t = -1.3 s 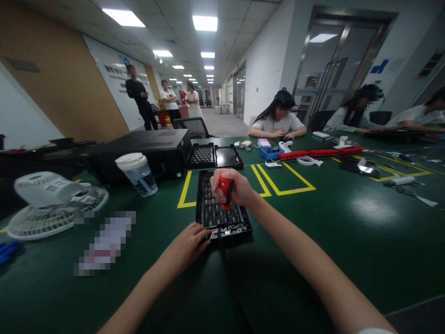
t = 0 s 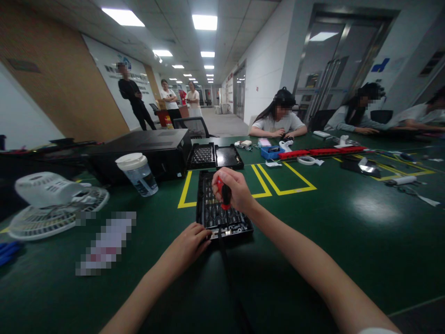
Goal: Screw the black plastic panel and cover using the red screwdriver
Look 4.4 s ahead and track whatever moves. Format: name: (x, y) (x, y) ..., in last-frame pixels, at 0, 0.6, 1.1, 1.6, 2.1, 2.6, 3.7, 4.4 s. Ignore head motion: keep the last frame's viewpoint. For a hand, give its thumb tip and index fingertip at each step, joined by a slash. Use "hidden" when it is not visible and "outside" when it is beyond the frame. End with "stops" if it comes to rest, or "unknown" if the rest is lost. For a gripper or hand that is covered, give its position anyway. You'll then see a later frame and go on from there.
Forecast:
red and black screwdriver: (225, 197) (225, 198) (225, 198) (225, 195) (225, 195) (229, 196) (235, 186) (237, 187)
left hand: (209, 240)/(214, 235) (209, 240)/(214, 235) (209, 241)/(214, 235) (209, 241)/(213, 235) (208, 241)/(213, 235) (209, 241)/(213, 235) (211, 229)/(214, 224) (216, 215)/(217, 213)
right hand: (221, 174)/(216, 184) (221, 172)/(218, 182) (222, 170)/(218, 180) (222, 169)/(218, 178) (222, 169)/(220, 176) (228, 169)/(224, 177) (236, 150)/(230, 161) (239, 151)/(233, 162)

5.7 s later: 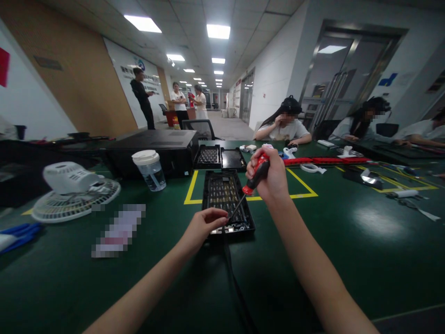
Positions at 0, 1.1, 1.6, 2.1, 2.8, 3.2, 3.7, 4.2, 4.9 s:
red and black screwdriver: (252, 184) (254, 185) (254, 186) (252, 189) (254, 190) (246, 188) (233, 191) (223, 197) (222, 198)
left hand: (228, 220)/(227, 214) (221, 224)/(220, 221) (222, 224)/(220, 221) (223, 226)/(222, 222) (217, 220)/(218, 213) (208, 236)/(207, 211) (210, 237)/(214, 222) stops
right hand: (264, 145)/(258, 157) (277, 140)/(271, 160) (276, 139)/(269, 161) (282, 143)/(273, 168) (284, 148)/(273, 172) (266, 151)/(258, 169) (239, 162)/(236, 175) (221, 172)/(219, 184) (219, 173)/(217, 185)

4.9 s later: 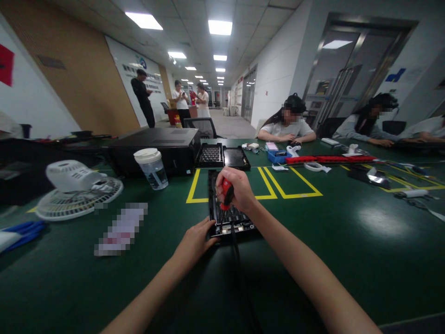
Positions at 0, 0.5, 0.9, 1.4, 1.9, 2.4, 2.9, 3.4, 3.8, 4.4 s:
right hand: (223, 172)/(221, 185) (222, 172)/(220, 185) (224, 178)/(217, 185) (217, 176)/(212, 184) (211, 177)/(211, 182) (210, 178)/(218, 181) (209, 178)/(223, 179) (211, 178)/(218, 178) (225, 171)/(212, 178) (218, 171)/(212, 177)

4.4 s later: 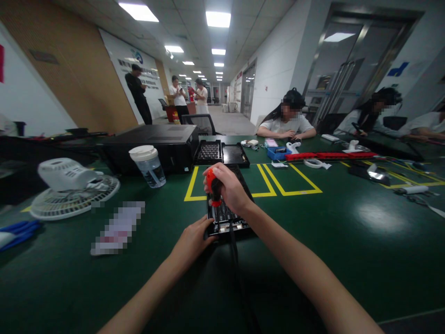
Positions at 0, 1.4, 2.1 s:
right hand: (214, 169)/(208, 175) (210, 173)/(221, 178) (209, 180)/(221, 177)

